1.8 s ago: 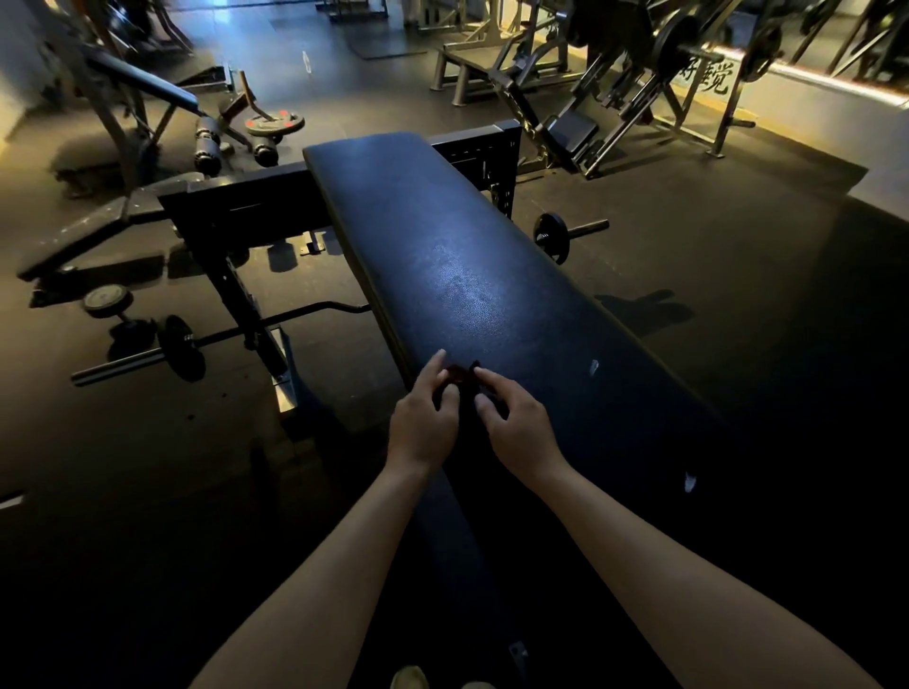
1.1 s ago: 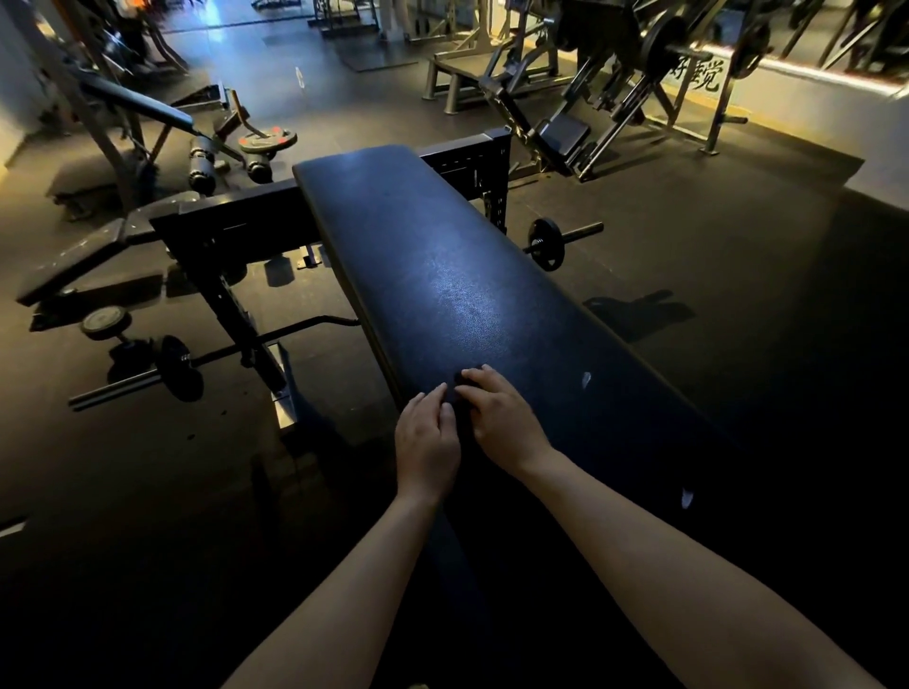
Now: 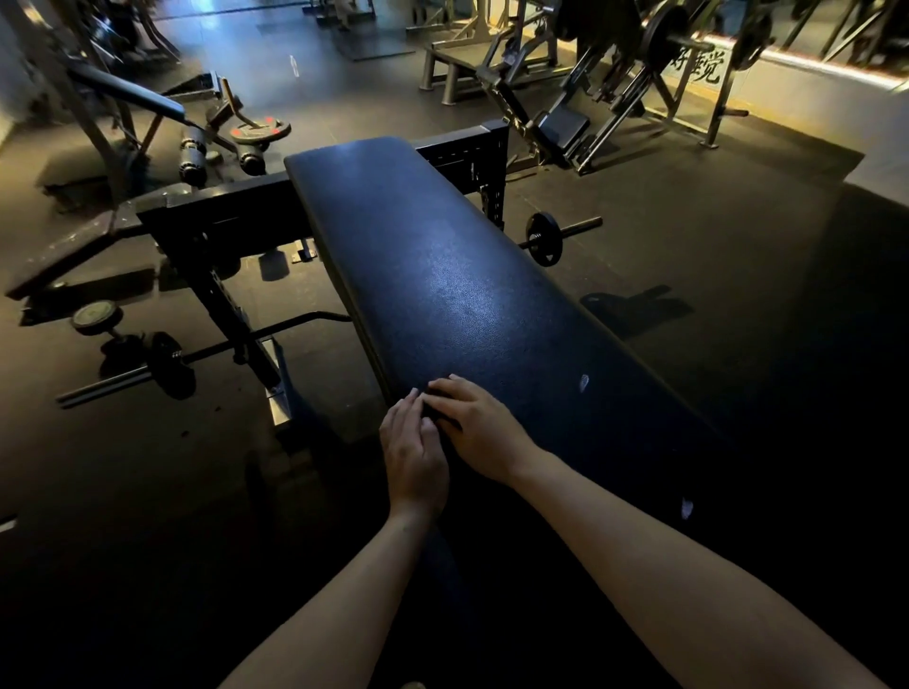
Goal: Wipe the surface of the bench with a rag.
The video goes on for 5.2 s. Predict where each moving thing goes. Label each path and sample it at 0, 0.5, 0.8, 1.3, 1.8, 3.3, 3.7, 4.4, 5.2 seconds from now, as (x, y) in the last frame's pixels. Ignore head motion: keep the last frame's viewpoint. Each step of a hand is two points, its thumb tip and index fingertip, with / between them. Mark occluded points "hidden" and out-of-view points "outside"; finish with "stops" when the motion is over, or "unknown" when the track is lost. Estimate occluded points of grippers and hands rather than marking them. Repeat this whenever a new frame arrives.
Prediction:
small dark brown rag: (438, 405) (476, 396) (504, 378) (499, 374) (542, 382) (565, 377) (589, 380) (558, 367) (544, 357)
left hand: (424, 417)/(422, 396) (463, 414)/(458, 390) (470, 413)/(462, 390) (477, 395)/(471, 377) (517, 395)/(514, 374) (527, 398)/(524, 378) (523, 405)/(520, 384) (545, 382)/(529, 370) (563, 376)/(534, 360)
right hand: (437, 421)/(425, 399) (476, 421)/(462, 406) (504, 393)/(495, 377) (500, 403)/(488, 385) (539, 398)/(531, 383) (552, 403)/(542, 386) (571, 404)/(564, 383) (551, 385)/(533, 362) (600, 384)/(591, 366)

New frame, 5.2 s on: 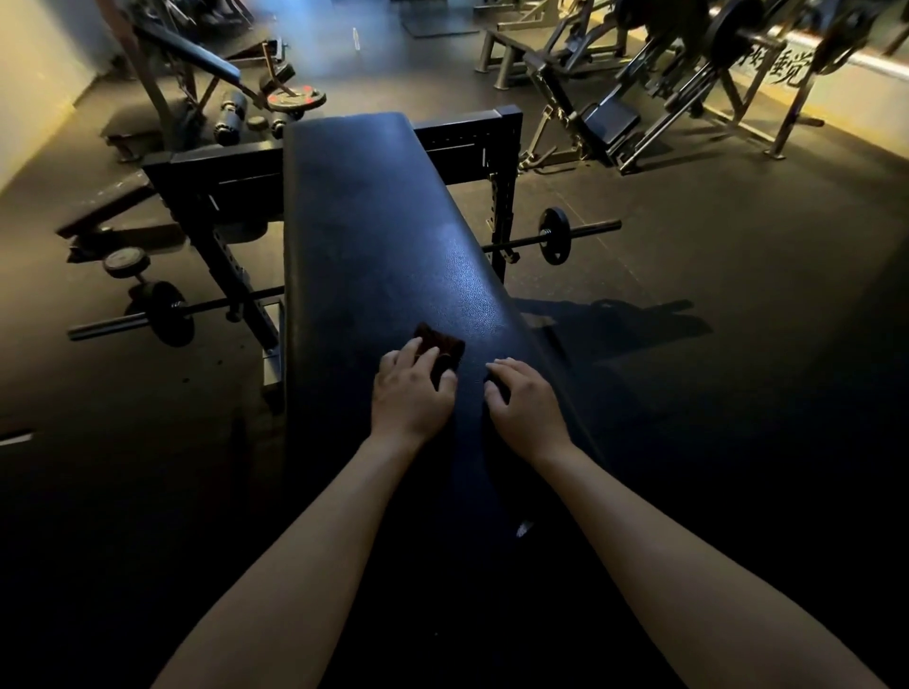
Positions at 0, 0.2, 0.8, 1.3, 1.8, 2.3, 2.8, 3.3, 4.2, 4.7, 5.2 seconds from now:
small dark brown rag: (438, 349) (476, 360) (472, 358) (474, 366) (473, 352) (497, 355) (504, 355) (492, 348) (459, 351) (495, 359) (501, 364)
left hand: (447, 371)/(434, 351) (487, 395)/(489, 379) (472, 381)/(472, 357) (457, 351)/(457, 341) (461, 347)/(460, 337) (476, 351)/(479, 340) (481, 358)/(481, 345) (468, 349)/(470, 341) (445, 360)/(440, 347) (472, 369)/(471, 352) (486, 377)/(487, 361)
right hand: (490, 385)/(490, 366) (504, 400)/(506, 378) (508, 393)/(507, 374) (463, 386)/(467, 354) (468, 371)/(467, 346) (491, 387)/(487, 349) (507, 357)/(514, 327) (494, 343)/(495, 328) (461, 362)/(454, 351) (508, 382)/(494, 354) (506, 366)/(500, 358)

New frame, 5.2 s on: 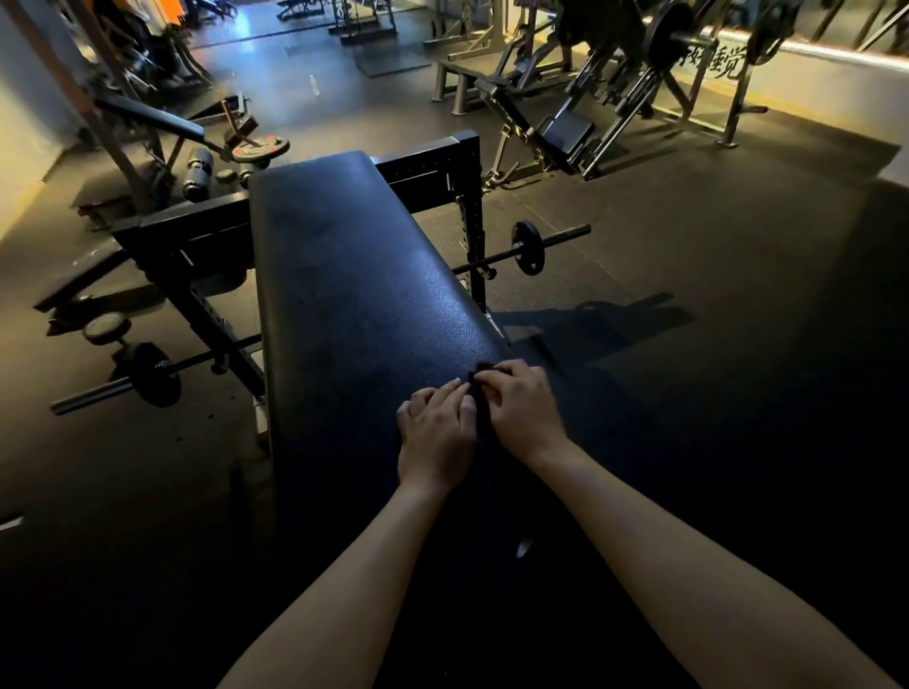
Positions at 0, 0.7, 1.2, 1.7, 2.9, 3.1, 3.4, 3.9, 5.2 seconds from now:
small dark brown rag: (481, 384) (499, 392) (485, 422) (409, 453) (328, 458) (294, 473) (262, 483) (278, 459) (290, 495)
left hand: (467, 399)/(467, 382) (462, 395)/(468, 386) (392, 429)/(403, 414) (353, 467)/(367, 450) (289, 506)/(286, 461) (283, 512)/(264, 456) (259, 494)/(268, 458) (263, 471)/(270, 441) (279, 498)/(289, 469)
right hand: (486, 385)/(480, 378) (502, 393)/(501, 384) (495, 418)/(494, 405) (418, 451)/(416, 436) (327, 457)/(330, 445) (289, 471)/(294, 452) (261, 493)/(249, 468) (269, 494)/(277, 464) (270, 534)/(280, 502)

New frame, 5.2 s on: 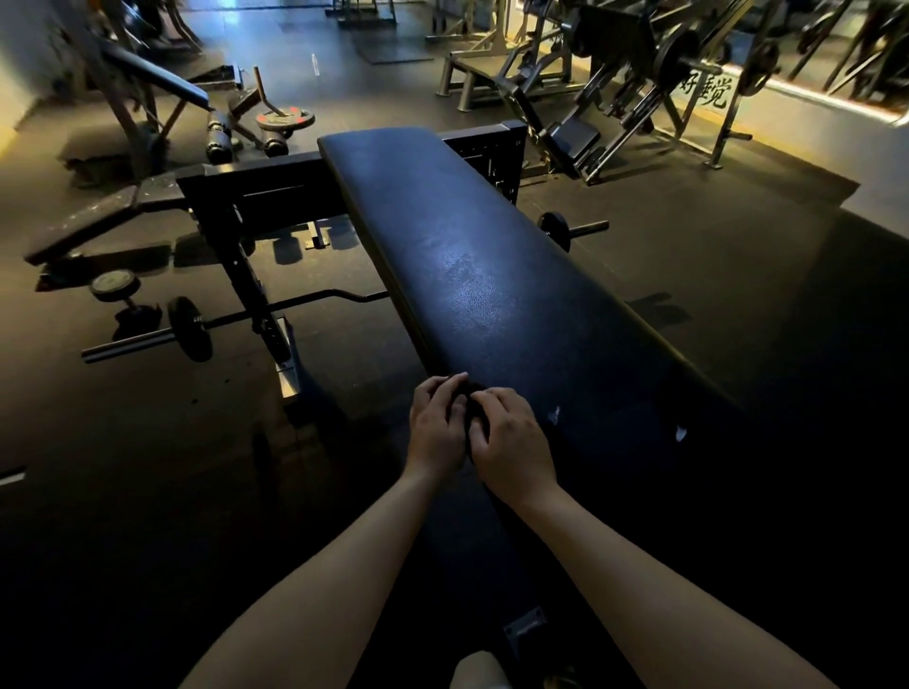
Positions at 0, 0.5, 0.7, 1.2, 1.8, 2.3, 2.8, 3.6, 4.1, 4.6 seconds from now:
small dark brown rag: (467, 396) (474, 409) (477, 395) (482, 409) (499, 435) (529, 490) (555, 518) (558, 442) (538, 445) (533, 440)
left hand: (460, 398)/(464, 376) (472, 415)/(476, 395) (468, 399)/(471, 378) (477, 403)/(475, 382) (487, 426)/(487, 405) (517, 493)/(520, 469) (539, 528)/(534, 495) (506, 467)/(495, 438) (508, 446)/(503, 421) (514, 456)/(505, 429)
right hand: (476, 417)/(474, 395) (484, 427)/(481, 409) (485, 429)/(483, 406) (508, 447)/(509, 423) (526, 473)/(524, 442) (558, 502)/(548, 477) (572, 525)/(558, 497) (579, 426)/(571, 399) (545, 447)/(534, 421) (547, 444)/(526, 417)

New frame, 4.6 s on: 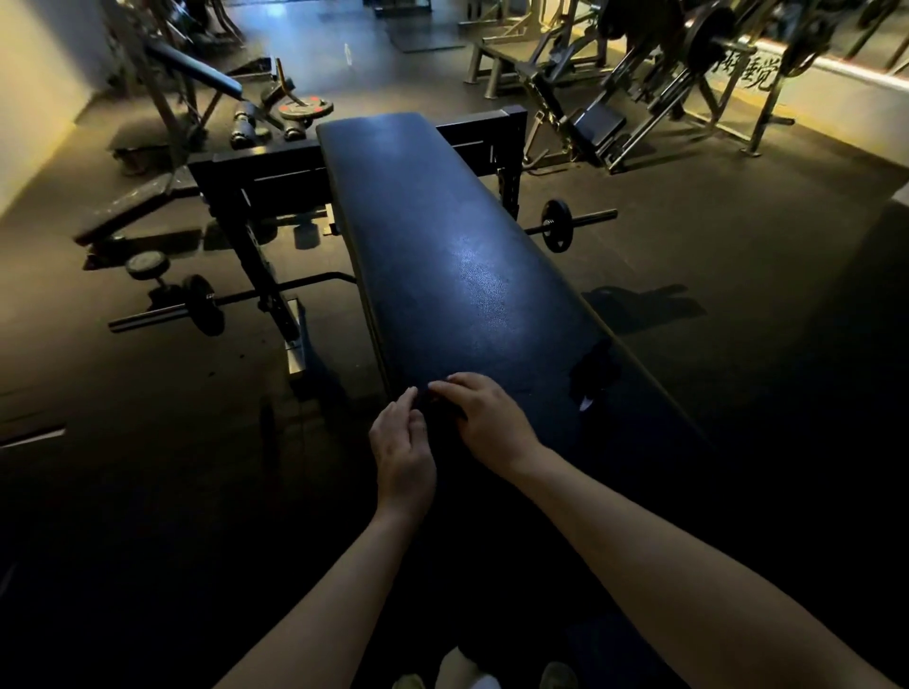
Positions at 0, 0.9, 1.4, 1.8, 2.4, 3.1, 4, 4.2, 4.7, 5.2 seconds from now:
small dark brown rag: (438, 401) (429, 407) (432, 401) (477, 368) (469, 376) (430, 399) (546, 362) (513, 379) (565, 379) (592, 364)
left hand: (413, 412)/(414, 390) (406, 413)/(405, 389) (404, 413)/(403, 390) (410, 413)/(411, 388) (414, 414)/(413, 387) (413, 415)/(412, 391) (481, 392)/(475, 369) (494, 381)/(485, 361) (541, 375)/(535, 356) (562, 358)/(555, 342)
right hand: (449, 404)/(433, 379) (427, 412)/(421, 395) (424, 410)/(420, 393) (472, 376)/(474, 357) (460, 391)/(463, 368) (427, 415)/(419, 387) (539, 375)/(542, 361) (508, 399)/(509, 382) (564, 399)/(561, 384) (592, 379)/(590, 370)

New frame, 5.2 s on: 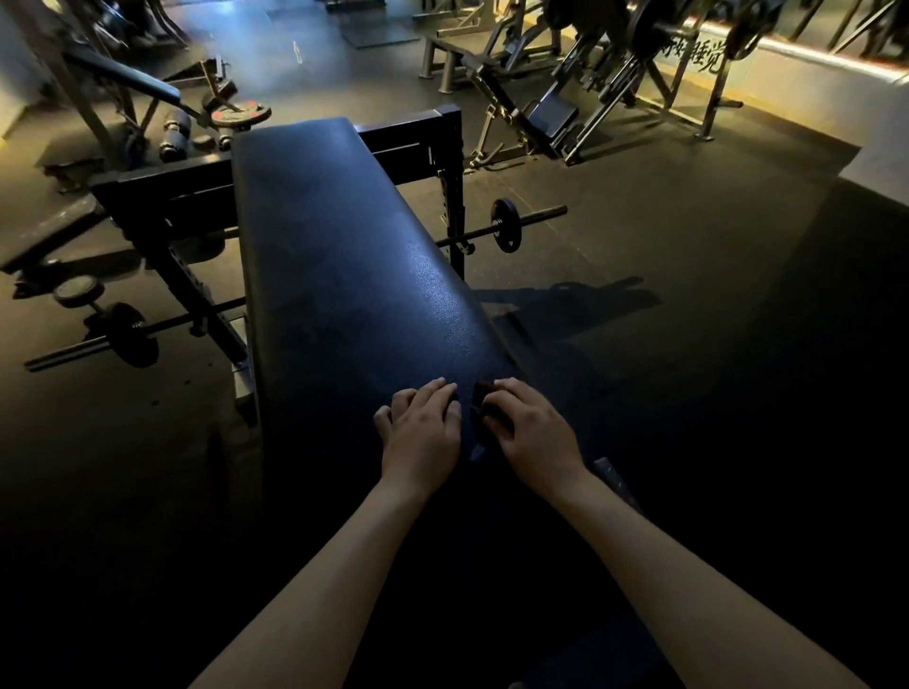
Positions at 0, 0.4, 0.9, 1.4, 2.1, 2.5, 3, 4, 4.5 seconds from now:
small dark brown rag: (489, 402) (516, 371) (516, 367) (521, 403) (446, 456) (446, 455) (462, 460) (463, 447) (427, 465)
left hand: (452, 399)/(450, 378) (485, 384)/(484, 364) (487, 390)/(483, 370) (444, 440)/(437, 414) (407, 468)/(409, 443) (394, 483)/(399, 453) (389, 481)/(397, 455) (401, 484)/(407, 457) (381, 494)/(385, 465)
right hand: (488, 419)/(487, 408) (513, 378)/(513, 361) (511, 374)/(510, 354) (518, 409)/(513, 393) (440, 469)/(431, 459) (431, 476)/(450, 435) (459, 466)/(469, 432) (459, 453)/(468, 435) (422, 478)/(427, 462)

